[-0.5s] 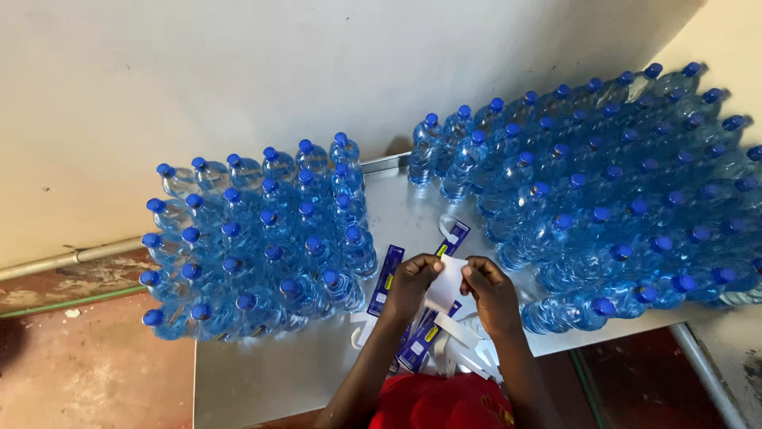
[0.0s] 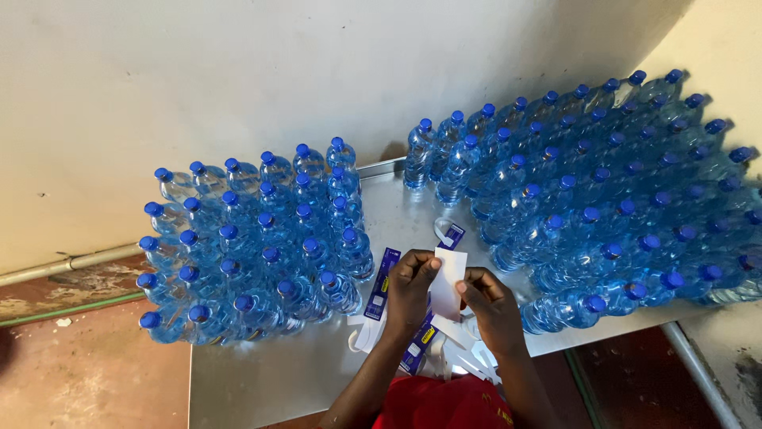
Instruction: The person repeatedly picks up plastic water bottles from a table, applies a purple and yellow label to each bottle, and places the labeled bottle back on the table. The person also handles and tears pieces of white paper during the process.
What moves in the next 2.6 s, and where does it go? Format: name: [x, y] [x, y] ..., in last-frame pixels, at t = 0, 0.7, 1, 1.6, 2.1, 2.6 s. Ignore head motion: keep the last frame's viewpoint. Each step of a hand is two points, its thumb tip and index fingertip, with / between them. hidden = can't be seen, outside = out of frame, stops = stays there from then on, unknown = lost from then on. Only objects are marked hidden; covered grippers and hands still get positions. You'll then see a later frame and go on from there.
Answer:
white-backed label strip: [446, 286] [458, 307] [453, 296] [464, 297] [477, 304] [492, 299]
left hand: [438, 266]/[442, 268] [456, 291]/[460, 304] [436, 276]/[444, 282] [456, 281]/[463, 283] [478, 295]/[479, 291] [471, 289]/[471, 290]
right hand: [462, 292]/[457, 286] [476, 297]/[476, 292] [471, 310]/[462, 311] [461, 309]/[461, 318] [485, 302]/[483, 307] [507, 314]/[505, 320]

